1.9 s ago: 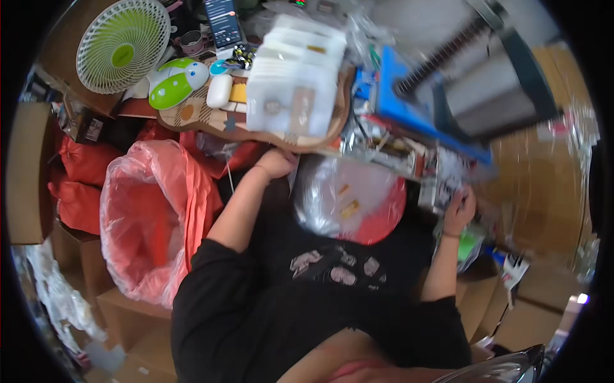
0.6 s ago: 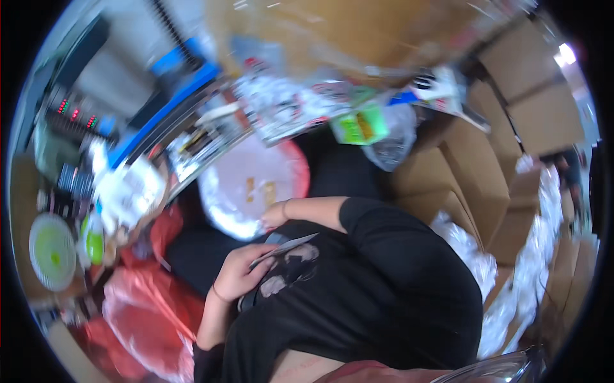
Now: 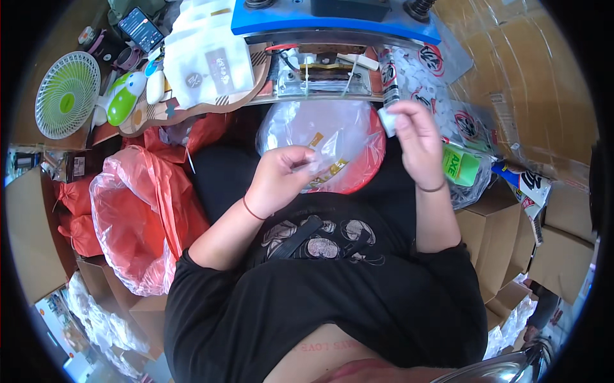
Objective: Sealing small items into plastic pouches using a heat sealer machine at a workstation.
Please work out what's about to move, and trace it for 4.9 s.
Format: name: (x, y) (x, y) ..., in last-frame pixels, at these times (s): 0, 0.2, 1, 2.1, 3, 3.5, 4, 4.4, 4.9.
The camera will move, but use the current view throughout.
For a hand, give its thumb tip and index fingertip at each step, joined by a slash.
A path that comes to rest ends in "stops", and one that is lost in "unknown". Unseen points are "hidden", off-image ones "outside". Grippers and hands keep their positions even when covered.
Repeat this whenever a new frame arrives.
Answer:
clear pouch with gold label: (321, 158) (347, 156) (321, 111) hidden hidden hidden hidden hidden hidden
clear pouch with gold label: hidden hidden (196, 74) (341, 153) (326, 112) (326, 112) hidden hidden hidden
clear pouch with gold label: hidden hidden hidden (206, 72) (188, 60) (282, 117) (342, 153) (319, 107) (321, 112)
clear pouch with gold label: hidden hidden hidden hidden hidden (198, 66) (198, 66) (198, 66) (261, 92)
white plastic spout: (388, 121) (360, 108) hidden hidden hidden hidden hidden hidden hidden
white plastic spout: hidden hidden (411, 101) (346, 97) hidden hidden hidden hidden hidden
white plastic spout: hidden hidden hidden hidden (415, 92) (354, 124) (354, 100) hidden hidden
white plastic spout: hidden hidden hidden hidden hidden hidden hidden (407, 104) (363, 115)
left hand: (323, 168)/(323, 167) (337, 166)/(341, 164) (292, 92)/(280, 78) (337, 149)/(347, 142) (218, 53)/(188, 36) (264, 119)/(267, 114) (336, 155)/(345, 150) (305, 95)/(304, 88) (259, 110)/(259, 100)
right hand: (388, 120)/(379, 115) (380, 108)/(372, 101) (406, 103)/(411, 97) (403, 91)/(402, 78) (412, 93)/(414, 84) (361, 120)/(367, 113) (374, 97)/(368, 87) (406, 110)/(404, 95) (377, 107)/(376, 101)

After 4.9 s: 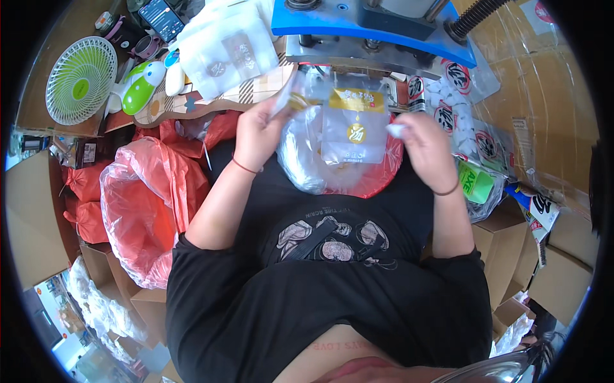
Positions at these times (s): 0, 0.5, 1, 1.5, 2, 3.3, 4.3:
clear pouch with gold label: (293, 96) (374, 174) (358, 120) (358, 120) hidden hidden hidden
clear pouch with gold label: (230, 59) (230, 59) (230, 59) (307, 115) (378, 172) hidden hidden
clear pouch with gold label: hidden hidden hidden (232, 60) (232, 60) (365, 168) (360, 120)
clear pouch with gold label: hidden hidden hidden hidden hidden (229, 69) (260, 91)
white plastic spout: hidden hidden hidden (388, 134) (397, 121) hidden hidden
left hand: (290, 114)/(291, 104) (370, 169)/(379, 165) (332, 99)/(327, 89) (297, 125)/(298, 114) (372, 174)/(381, 170) (359, 169)/(365, 166) (268, 107)/(269, 90)
right hand: (410, 124)/(408, 117) (393, 118)/(385, 113) (432, 109)/(431, 96) (395, 129)/(393, 121) (408, 115)/(403, 102) (389, 121)/(387, 112) (452, 105)/(453, 99)

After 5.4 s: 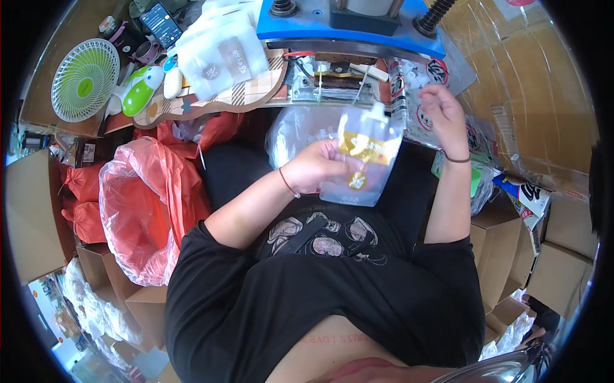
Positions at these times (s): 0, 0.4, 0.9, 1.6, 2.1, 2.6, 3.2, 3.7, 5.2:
clear pouch with gold label: (362, 159) (337, 120) (337, 120) hidden hidden hidden hidden hidden hidden
clear pouch with gold label: (225, 64) (225, 64) (294, 114) (339, 140) (335, 117) (335, 117) hidden hidden hidden
clear pouch with gold label: hidden hidden (222, 63) (222, 63) (228, 70) (331, 128) (345, 123) stops
clear pouch with gold label: hidden hidden hidden hidden hidden (224, 61) (224, 61) (261, 90) (379, 180)
white plastic spout: hidden (427, 103) (369, 121) (348, 89) hidden hidden hidden hidden hidden
white plastic spout: hidden hidden hidden hidden (426, 130) (362, 98) (347, 75) hidden hidden
left hand: (356, 162)/(366, 156) (304, 90)/(294, 79) (279, 113)/(281, 109) (341, 138)/(352, 128) (259, 95)/(248, 82) (321, 136)/(327, 132) (342, 121)/(349, 111) (260, 101)/(255, 82) (366, 180)/(374, 182)
right hand: (416, 104)/(413, 99) (421, 104)/(427, 94) (381, 116)/(383, 109) (407, 125)/(412, 114) (424, 133)/(425, 128) (372, 103)/(369, 102) (411, 117)/(409, 101) (417, 111)/(418, 96) (395, 125)/(390, 123)

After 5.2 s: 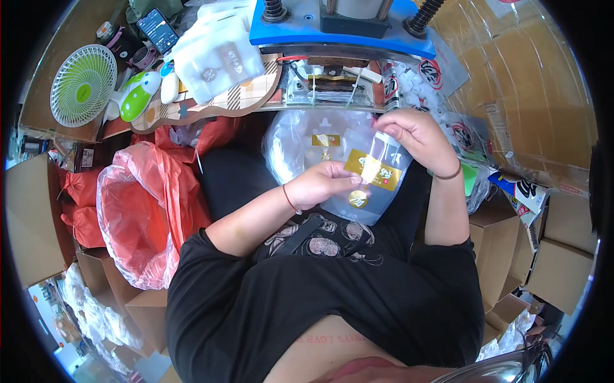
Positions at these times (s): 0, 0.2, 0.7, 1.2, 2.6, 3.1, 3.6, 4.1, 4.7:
clear pouch with gold label: (369, 180) (346, 153) (326, 126) (326, 126) hidden hidden hidden hidden hidden
clear pouch with gold label: (224, 67) (224, 67) (214, 66) (315, 121) (331, 123) (331, 123) hidden hidden hidden
clear pouch with gold label: hidden hidden hidden (219, 68) (231, 66) (313, 114) (351, 150) (336, 118) (335, 122)
clear pouch with gold label: hidden hidden hidden hidden hidden (220, 65) (220, 65) (220, 65) (252, 96)
white plastic spout: (387, 137) (359, 104) hidden hidden hidden hidden hidden hidden hidden
white plastic spout: hidden (424, 106) (396, 130) (370, 97) hidden hidden hidden hidden hidden
white plastic spout: hidden hidden hidden hidden (417, 110) (360, 104) (366, 115) (334, 71) hidden
left hand: (359, 181)/(368, 182) (343, 159)/(354, 156) (261, 93)/(245, 75) (295, 133)/(298, 126) (248, 86)/(240, 74) (302, 131)/(307, 130) (347, 156)/(350, 156) (333, 121)/(338, 119) (260, 110)/(255, 93)
right hand: (387, 126)/(383, 124) (423, 104)/(418, 98) (391, 136)/(389, 127) (352, 106)/(353, 99) (415, 118)/(420, 107) (357, 105)/(361, 97) (369, 101)/(370, 102) (411, 137)/(418, 126) (427, 119)/(431, 109)

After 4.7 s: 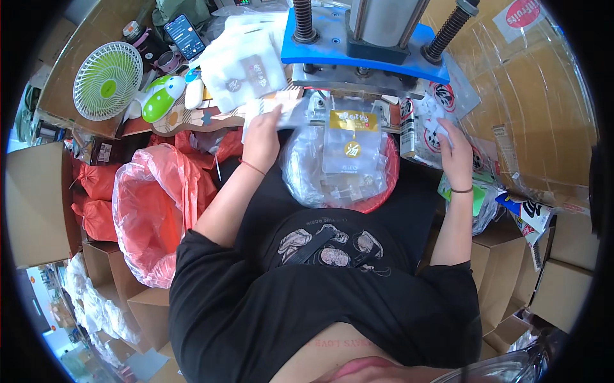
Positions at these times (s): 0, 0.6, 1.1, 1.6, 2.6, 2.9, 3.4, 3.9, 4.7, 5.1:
clear pouch with gold label: (278, 110) (370, 173) (377, 188) (352, 136) hidden hidden hidden hidden hidden hidden
clear pouch with gold label: (248, 77) (248, 77) (248, 77) (248, 77) (358, 173) (368, 181) (355, 139) (355, 139) hidden hidden
clear pouch with gold label: hidden hidden hidden hidden (243, 83) (243, 83) (238, 78) (338, 132) (353, 137) (353, 138)
clear pouch with gold label: hidden hidden hidden hidden hidden hidden hidden (247, 79) (247, 79) (262, 84)
white plastic spout: (441, 129) (394, 142) (398, 152) hidden hidden hidden hidden hidden hidden hidden
white plastic spout: hidden hidden hidden (409, 147) (372, 139) (379, 138) hidden hidden hidden hidden
left hand: (285, 124)/(280, 107) (364, 169)/(369, 169) (374, 182)/(382, 180) (350, 129)/(356, 124) (354, 173)/(359, 171) (364, 178)/(371, 173) (288, 99)/(271, 85) (314, 137)/(318, 136) (351, 134)/(354, 129) (281, 102)/(271, 89)
right hand: (437, 139)/(441, 129) (399, 135)/(400, 133) (400, 145)/(405, 144) (407, 145)/(409, 141) (376, 135)/(379, 132) (412, 132)/(412, 123) (433, 139)/(435, 127) (390, 134)/(388, 129) (422, 163)/(424, 151) (436, 145)/(440, 135)

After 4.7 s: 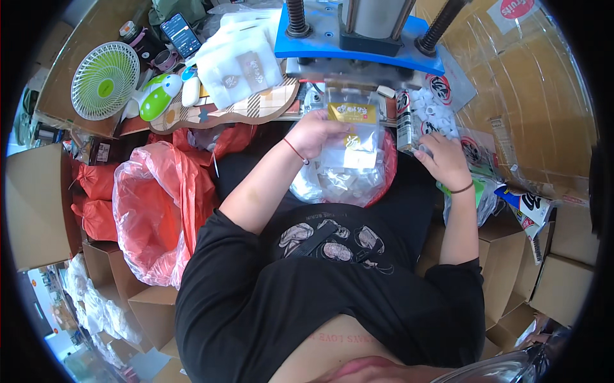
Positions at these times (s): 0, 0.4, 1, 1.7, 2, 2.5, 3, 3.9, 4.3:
clear pouch with gold label: (243, 74) (259, 78) (356, 150) (348, 133) (348, 133) hidden hidden hidden hidden
clear pouch with gold label: hidden hidden (242, 76) (242, 76) (273, 107) (353, 159) (349, 129) hidden hidden
clear pouch with gold label: hidden hidden hidden hidden (242, 76) (242, 76) (242, 76) (341, 131) (357, 152)
white plastic spout: hidden (438, 134) (366, 115) hidden hidden hidden hidden hidden hidden
white plastic spout: hidden hidden hidden (425, 151) (432, 130) (367, 123) hidden hidden hidden
white plastic spout: hidden hidden hidden hidden hidden hidden (416, 132) (360, 104) (363, 110)
left hand: (348, 126)/(351, 121) (278, 96)/(267, 83) (345, 158)/(349, 158) (301, 94)/(288, 81) (278, 117)/(274, 104) (345, 164)/(351, 163) (347, 129)/(355, 127) (330, 146)/(332, 142) (358, 155)/(365, 147)
right hand: (421, 154)/(422, 142) (435, 136)/(438, 125) (376, 120)/(373, 114) (422, 159)/(420, 147) (427, 140)/(424, 129) (375, 122)/(372, 114) (409, 129)/(409, 125) (366, 110)/(366, 110) (410, 116)/(411, 105)

